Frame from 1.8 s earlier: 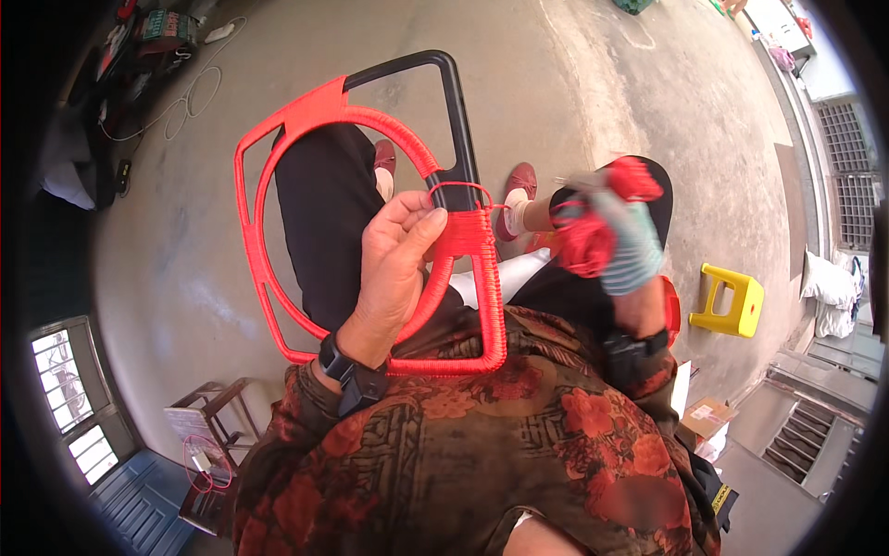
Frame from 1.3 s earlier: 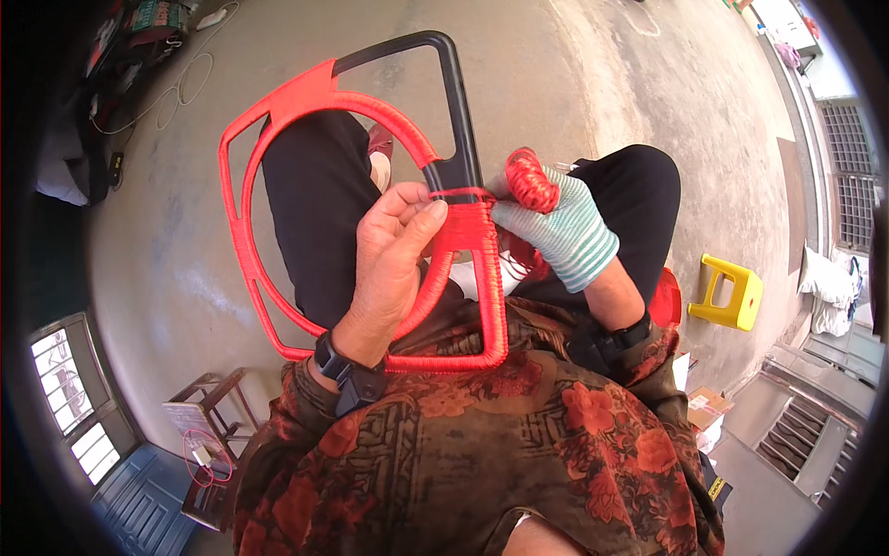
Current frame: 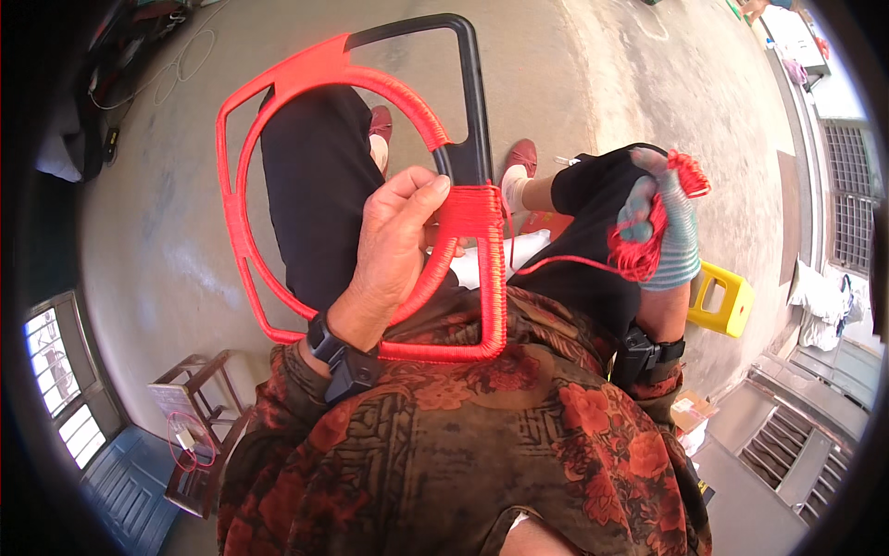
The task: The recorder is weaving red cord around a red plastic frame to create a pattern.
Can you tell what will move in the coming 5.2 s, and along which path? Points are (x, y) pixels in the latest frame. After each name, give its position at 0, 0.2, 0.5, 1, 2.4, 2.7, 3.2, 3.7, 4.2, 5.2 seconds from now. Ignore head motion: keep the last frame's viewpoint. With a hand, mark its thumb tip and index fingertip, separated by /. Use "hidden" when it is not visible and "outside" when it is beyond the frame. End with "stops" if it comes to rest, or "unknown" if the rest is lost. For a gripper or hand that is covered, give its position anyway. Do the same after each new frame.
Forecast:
bundle of red cord: (653, 222) (561, 239) (533, 276) (745, 261) (584, 181) (719, 236) (512, 204) (576, 203) (592, 204) (370, 149)
left hand: (440, 178)/(444, 192) (444, 178)/(448, 193) (418, 161)/(437, 169) (464, 192)/(466, 189) (414, 172)/(418, 165) (425, 173)/(430, 173) (412, 170)/(434, 171) (411, 165)/(427, 174) (418, 173)/(428, 189) (403, 185)/(405, 165)
right hand: (660, 163)/(624, 155) (540, 245)/(515, 210) (532, 300)/(522, 265) (768, 261)/(758, 245) (580, 178)/(592, 158) (742, 211)/(732, 209) (499, 155)/(468, 156) (544, 194)/(549, 190) (602, 156)/(605, 184) (448, 181)/(448, 153)

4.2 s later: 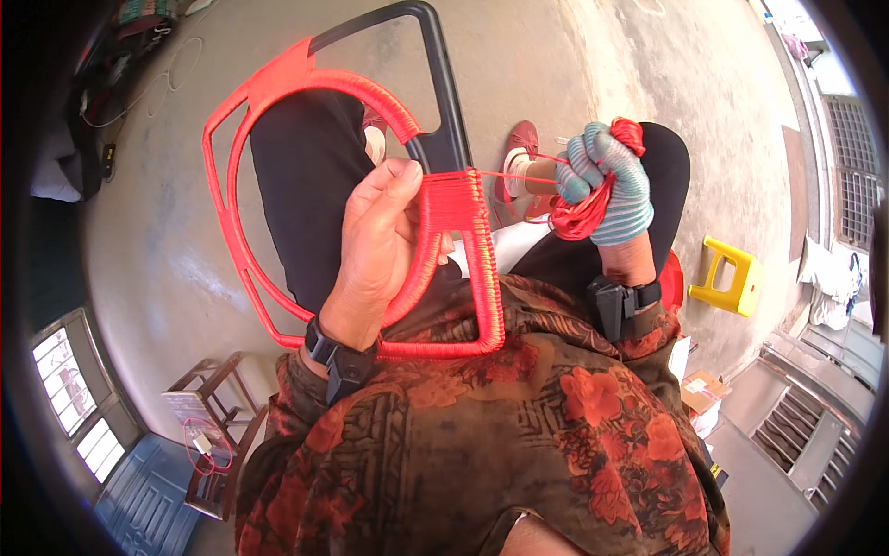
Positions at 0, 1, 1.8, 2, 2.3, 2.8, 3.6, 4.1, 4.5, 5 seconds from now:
bundle of red cord: (594, 188) (357, 145) (692, 169) (535, 162) (570, 173) (550, 193) (700, 188) (374, 167) (468, 130) (738, 197)
left hand: (409, 165)/(420, 181) (395, 179)/(395, 158) (417, 168)/(418, 153) (416, 172)/(418, 158) (417, 169)/(417, 159) (428, 167)/(424, 168) (404, 153)/(427, 158) (378, 159)/(364, 140) (367, 178)/(334, 142) (402, 155)/(411, 159)
right hand: (603, 137)/(608, 165) (441, 171)/(440, 142) (759, 165)/(719, 122) (517, 150)/(502, 139) (541, 150)/(536, 155) (508, 183)/(511, 200) (720, 178)/(702, 155) (466, 123)/(513, 50) (470, 116)/(470, 77) (763, 185)/(758, 178)

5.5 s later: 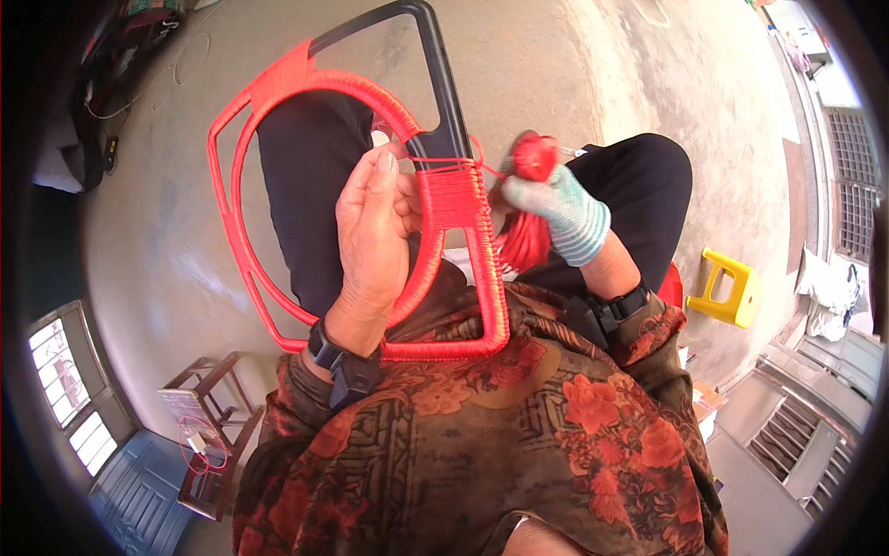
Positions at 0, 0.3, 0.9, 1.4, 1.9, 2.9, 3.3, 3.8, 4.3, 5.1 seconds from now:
plastic frame partly wrapped in red cord: (351, 192) (349, 189) (354, 197) (357, 199) (367, 201) (343, 230) (337, 232) (332, 247) stops
bundle of red cord: (529, 202) (571, 188) (524, 186) (528, 207) (587, 208) (542, 197) (529, 196) (389, 139) (341, 187) (309, 120)
left hand: (392, 154)/(407, 154) (410, 166)/(419, 177) (429, 171)/(437, 185) (440, 180)/(455, 194) (446, 188)/(456, 174) (456, 222)/(448, 215) (441, 204)/(441, 197) (347, 201)/(365, 171) (389, 216)/(388, 198) (403, 204)/(411, 196)
right hand: (504, 185)/(490, 188) (608, 123)/(584, 146) (481, 178)/(485, 181) (499, 184)/(494, 197) (589, 164)/(567, 157) (528, 167)/(507, 163) (513, 178)/(504, 153) (443, 206)/(406, 169) (445, 212)/(424, 172) (715, 169)/(704, 150)

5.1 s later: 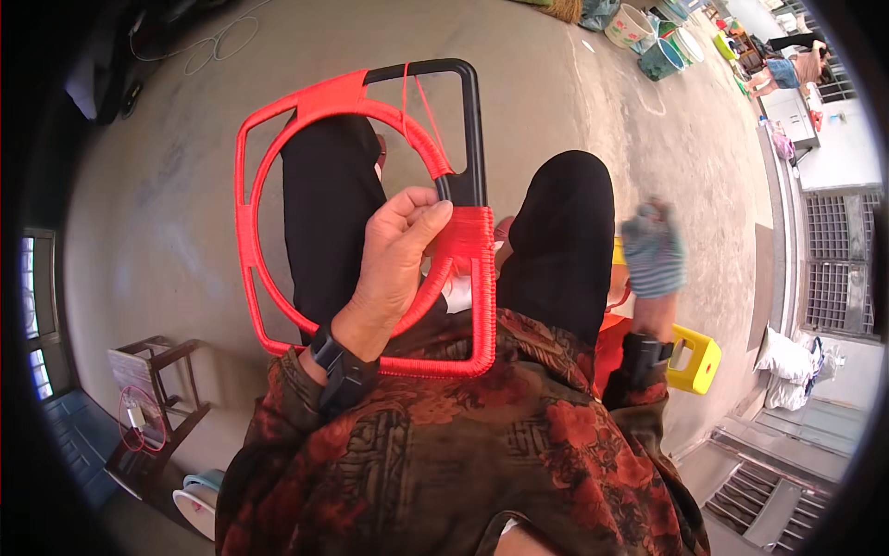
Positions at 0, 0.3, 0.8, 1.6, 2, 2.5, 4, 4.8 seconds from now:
plastic frame partly wrapped in red cord: (364, 222) (360, 211) (294, 218) (319, 238) (338, 209) (362, 217) (357, 218) (353, 221)
bundle of red cord: (384, 116) (385, 91) (427, 178) (423, 176) (613, 189) (501, 128) (534, 240) (637, 262)
left hand: (439, 206)/(445, 202) (438, 204)/(439, 201) (248, 197)/(292, 173) (291, 279)/(331, 249) (424, 200)/(436, 190) (458, 224)/(473, 223) (445, 219)/(441, 214) (425, 201)/(430, 220)
right hand: (681, 221)/(674, 207) (513, 225)/(517, 201) (436, 228)/(443, 162) (434, 167)/(430, 151) (650, 158)/(618, 147) (504, 80)/(479, 98) (506, 208)/(500, 221) (667, 225)/(641, 218)

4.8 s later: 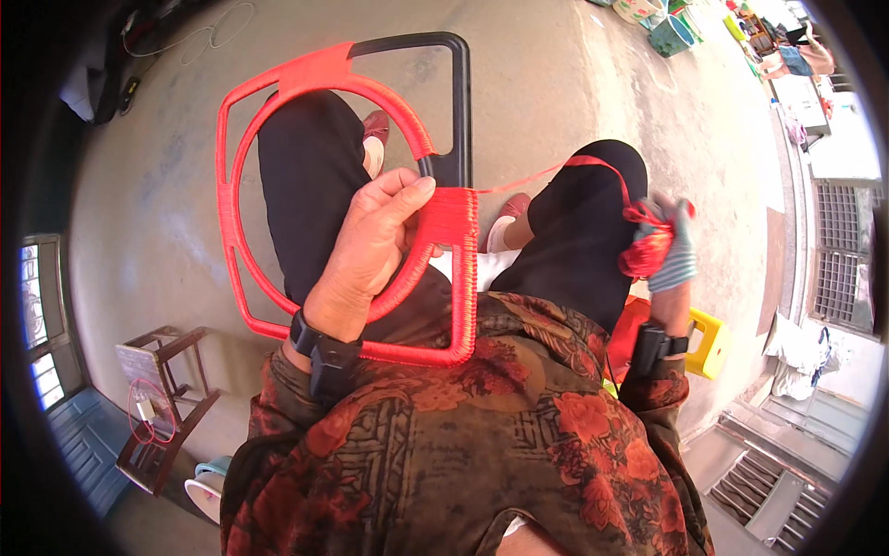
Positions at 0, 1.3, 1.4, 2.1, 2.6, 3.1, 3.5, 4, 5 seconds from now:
bundle of red cord: (650, 242) (406, 184) (428, 165) (547, 210) (724, 232) (506, 234) (540, 207) (578, 158) (374, 164)
left hand: (423, 178)/(429, 197) (397, 196)/(377, 165) (396, 187)/(383, 162) (413, 173)/(420, 178) (418, 171)/(424, 177) (420, 174)/(425, 183) (427, 175)/(434, 193) (405, 166)/(428, 171) (391, 177)/(394, 169)
right hand: (682, 204)/(655, 196) (427, 197)/(427, 135) (483, 149)/(496, 110) (538, 174)/(534, 157) (754, 238)/(740, 222) (491, 191)/(478, 186) (562, 153)/(550, 177) (563, 144)/(577, 126) (481, 157)/(487, 157)

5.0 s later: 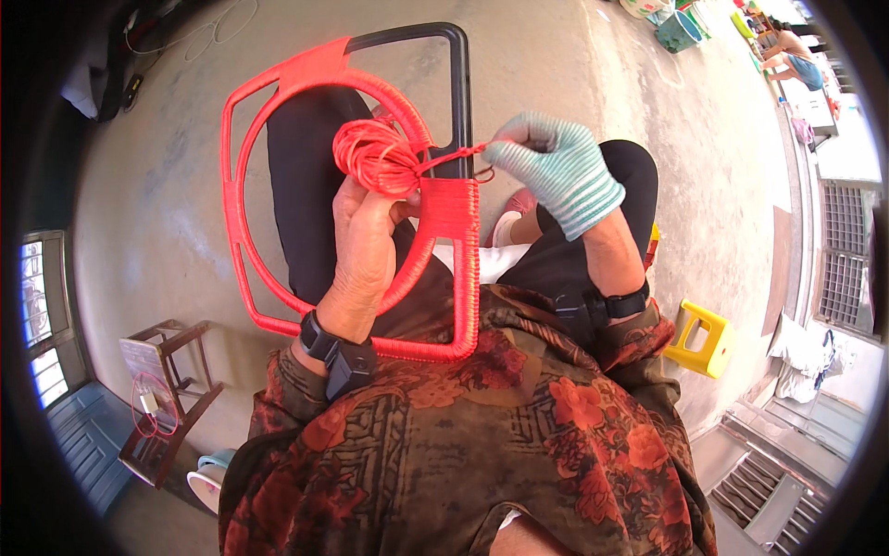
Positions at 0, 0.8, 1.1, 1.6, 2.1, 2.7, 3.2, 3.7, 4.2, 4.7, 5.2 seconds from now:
bundle of red cord: (376, 156) (621, 150) (704, 221) (532, 204) (694, 237) (500, 261) (397, 188) (661, 195) (606, 210) (505, 245) (643, 199)
left hand: (393, 168)/(397, 160) (408, 161)/(419, 144) (427, 170)/(429, 156) (436, 179)/(434, 173) (418, 164)/(427, 176) (414, 173)/(427, 168) (394, 191)/(376, 169) (408, 157)/(413, 158) (406, 161)/(417, 158) (417, 163)/(451, 147) (417, 161)/(443, 144)
right hand: (485, 149)/(491, 149) (688, 160)/(662, 138) (748, 203)/(725, 185) (479, 185)/(496, 197) (728, 217)/(711, 208) (463, 257)/(455, 201) (425, 199)/(410, 132) (655, 175)/(661, 171) (601, 174)/(589, 163) (485, 211)/(473, 233) (692, 168)/(676, 172)

